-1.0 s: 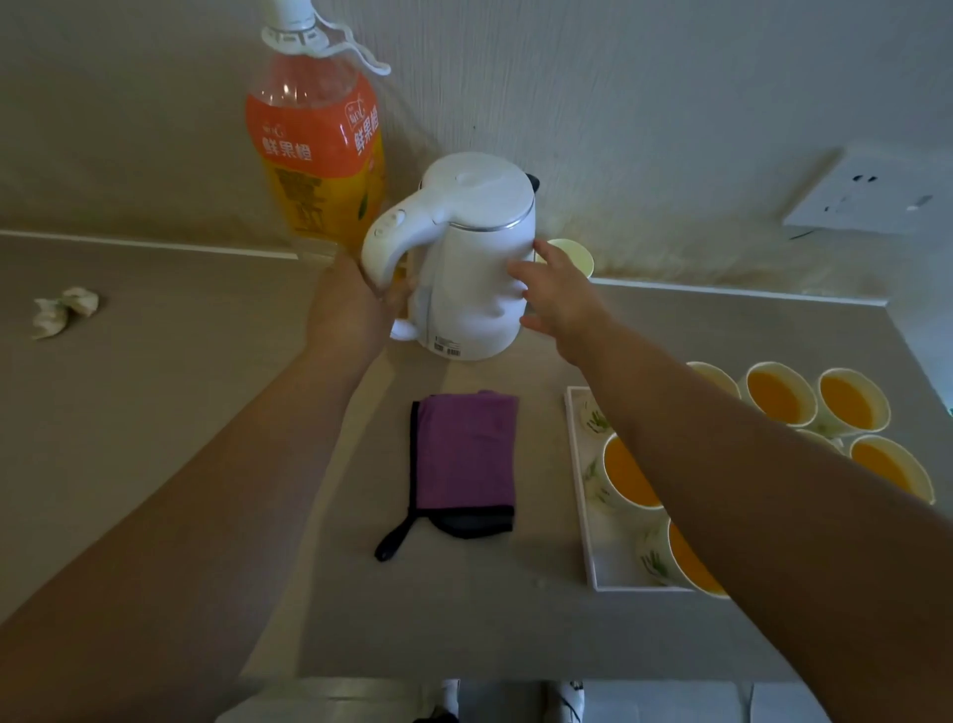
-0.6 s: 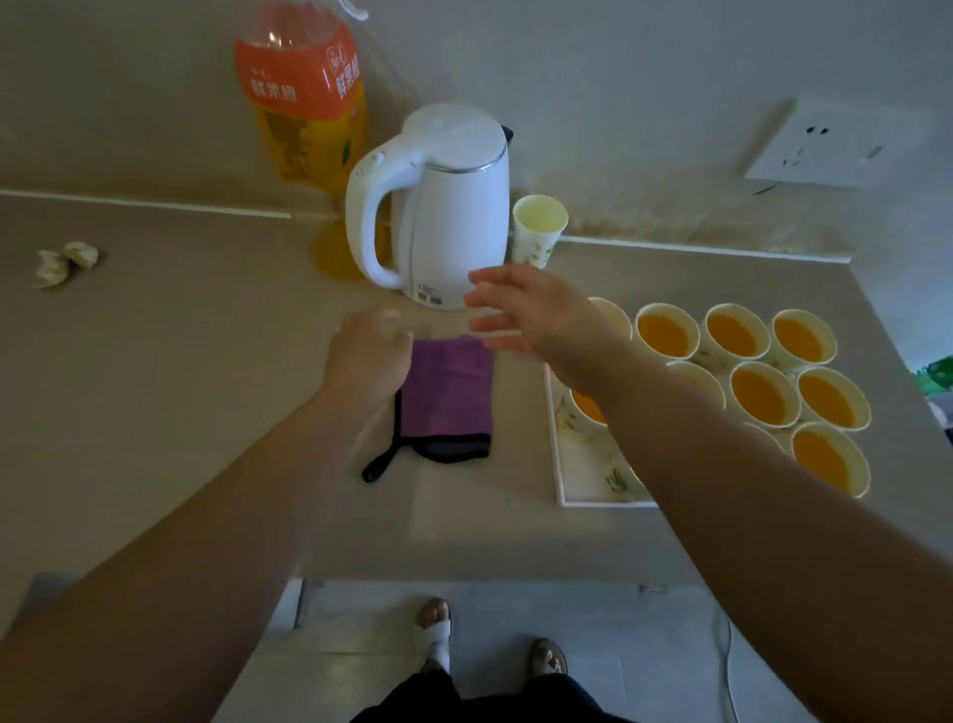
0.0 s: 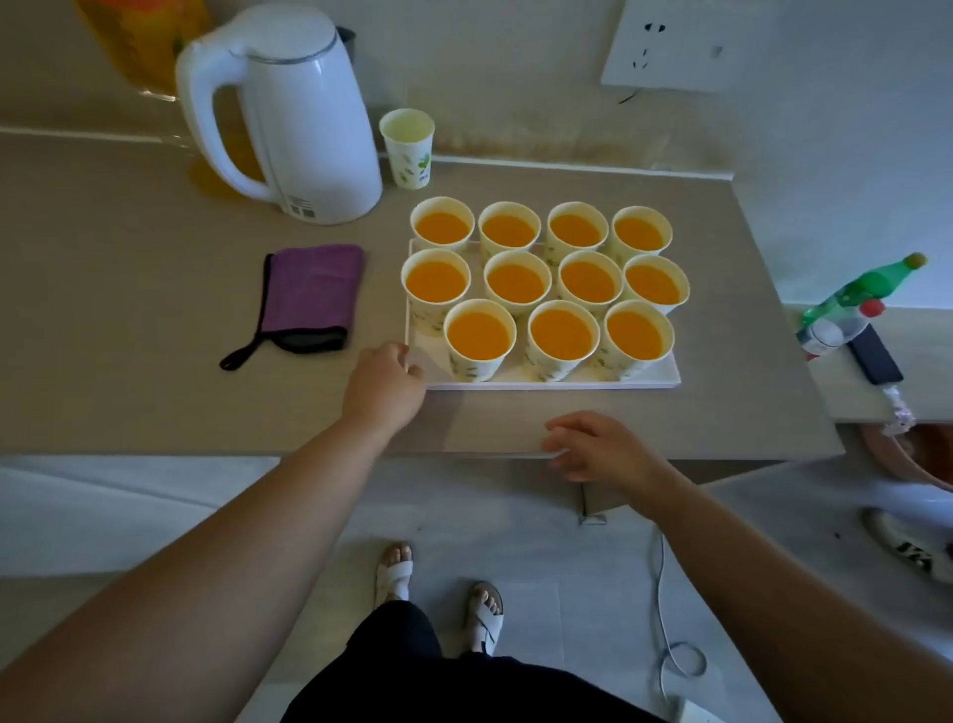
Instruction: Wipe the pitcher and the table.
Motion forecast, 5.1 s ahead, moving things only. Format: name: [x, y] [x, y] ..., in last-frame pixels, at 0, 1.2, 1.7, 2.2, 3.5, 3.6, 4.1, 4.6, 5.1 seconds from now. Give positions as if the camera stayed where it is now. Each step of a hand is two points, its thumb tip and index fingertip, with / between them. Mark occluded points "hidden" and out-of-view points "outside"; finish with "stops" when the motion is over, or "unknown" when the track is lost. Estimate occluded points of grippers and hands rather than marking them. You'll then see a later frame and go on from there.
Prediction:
white tray with cups of juice: [539, 306] [542, 305] [539, 307] [543, 302] [567, 209] stops
purple cloth with black trim: [310, 298] [310, 298] [310, 298] [310, 298] [310, 298] [310, 298] [310, 298] [310, 298] [340, 312]
left hand: [410, 360]/[407, 350] [413, 336]/[403, 357] [408, 337]/[395, 354] [411, 337]/[407, 343] [446, 235]/[443, 250] [446, 236]/[443, 249] [444, 234]/[439, 246] [388, 266]/[381, 251] [357, 360]/[352, 350]
right hand: [549, 431]/[542, 430] [657, 345]/[673, 366] [666, 343]/[668, 362] [666, 351]/[667, 359] [682, 258]/[676, 268] [682, 258]/[676, 265] [680, 243]/[678, 257] [607, 312]/[607, 306] [358, 309]/[368, 271]

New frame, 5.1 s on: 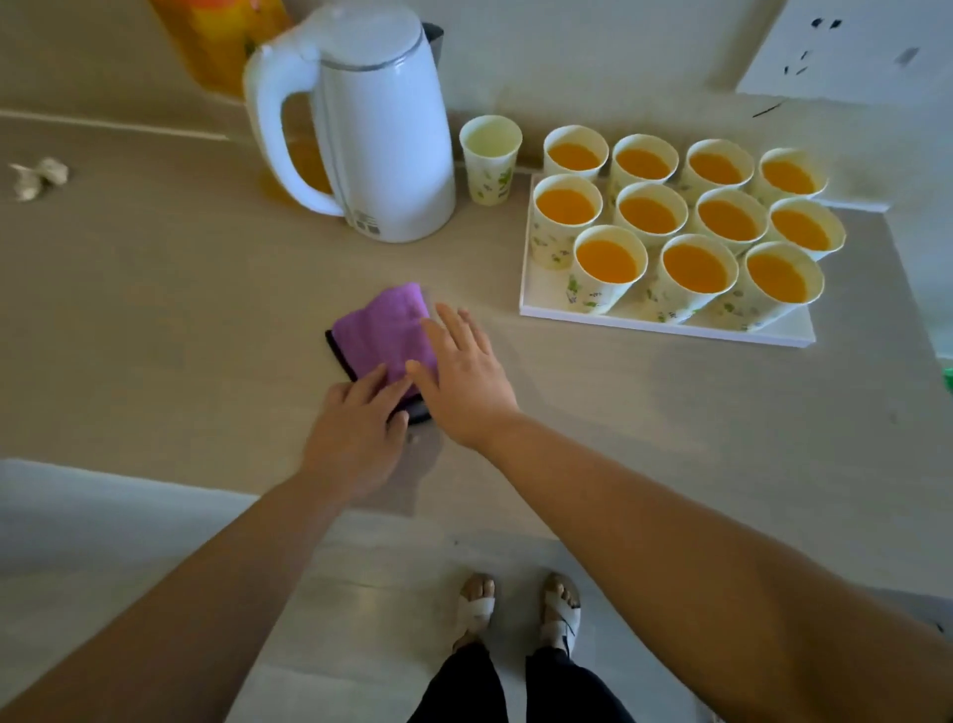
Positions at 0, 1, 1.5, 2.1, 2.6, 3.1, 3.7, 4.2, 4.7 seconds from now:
purple cloth with black trim: [390, 346] [433, 289] [478, 378] [335, 394] [688, 419] [905, 408] [736, 420] [906, 495] [526, 430]
left hand: [402, 410]/[398, 390] [287, 380]/[290, 394] [318, 419]/[333, 417] [272, 429]/[289, 448] [574, 442]/[564, 434] [700, 429]/[667, 396] [662, 414]/[641, 387] [622, 462]/[598, 429] [433, 449]/[418, 429]
right hand: [409, 356]/[424, 308] [397, 315]/[408, 271] [447, 414]/[451, 359] [325, 459]/[297, 408] [658, 453]/[662, 398] [843, 407]/[879, 375] [703, 450]/[726, 391] [834, 504]/[875, 456] [497, 455]/[508, 389]

